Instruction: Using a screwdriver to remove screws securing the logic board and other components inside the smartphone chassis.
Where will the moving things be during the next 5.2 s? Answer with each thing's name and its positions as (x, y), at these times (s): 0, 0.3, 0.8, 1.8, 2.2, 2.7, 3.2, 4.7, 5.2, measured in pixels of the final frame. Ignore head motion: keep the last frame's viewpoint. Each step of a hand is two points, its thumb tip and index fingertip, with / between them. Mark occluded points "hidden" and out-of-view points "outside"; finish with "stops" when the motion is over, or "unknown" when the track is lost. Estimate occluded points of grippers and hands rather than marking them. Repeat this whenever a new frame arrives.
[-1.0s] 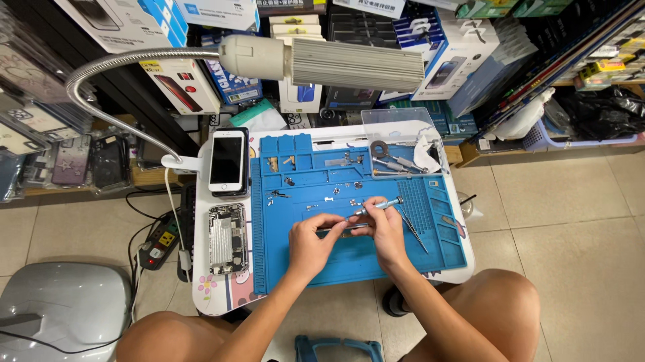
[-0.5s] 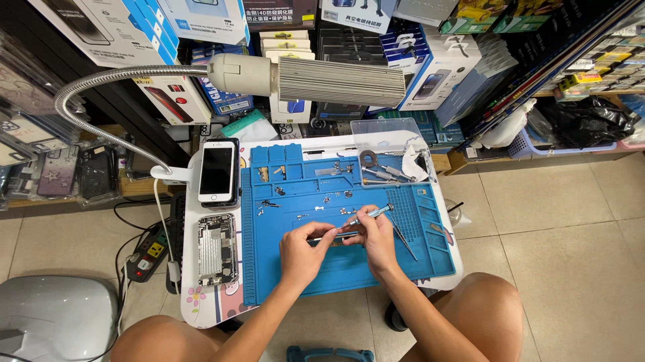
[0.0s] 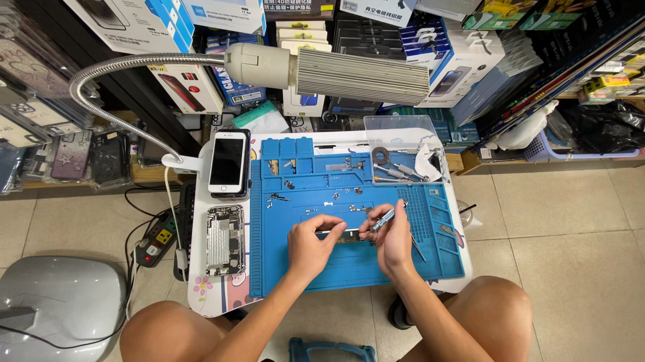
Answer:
blue and silver precision screwdriver: (384, 219) (396, 208) (385, 212) (383, 213) (380, 215) stops
right hand: (403, 201)/(375, 216) (400, 197)/(381, 207) (371, 206)/(368, 210) (370, 210)/(366, 214) (366, 212)/(363, 215) (366, 212)/(362, 216) (366, 213)/(362, 216) stops

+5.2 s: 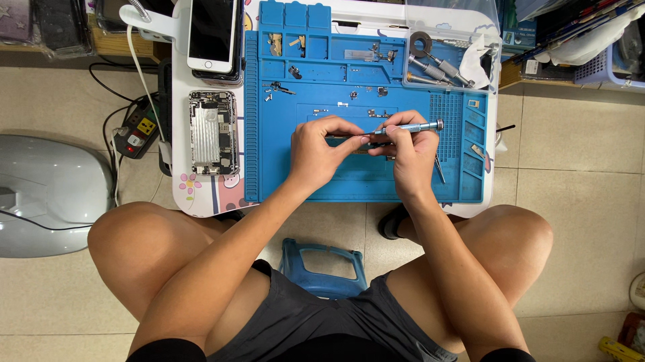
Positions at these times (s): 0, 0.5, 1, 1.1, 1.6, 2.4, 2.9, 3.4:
blue and silver precision screwdriver: (407, 129) (408, 128) (408, 128) (412, 127) (427, 121) (420, 137) (396, 150) (384, 143)
left hand: (361, 135)/(363, 132) (362, 137)/(363, 132) (367, 143)/(364, 128) (369, 152)/(364, 126) (339, 155)/(353, 137) stops
right hand: (389, 125)/(386, 126) (388, 126)/(385, 128) (389, 126)/(387, 126) (391, 124)/(388, 125) (411, 115)/(406, 122) (417, 129)/(419, 134) (390, 136)/(393, 148) (383, 127)/(383, 141)

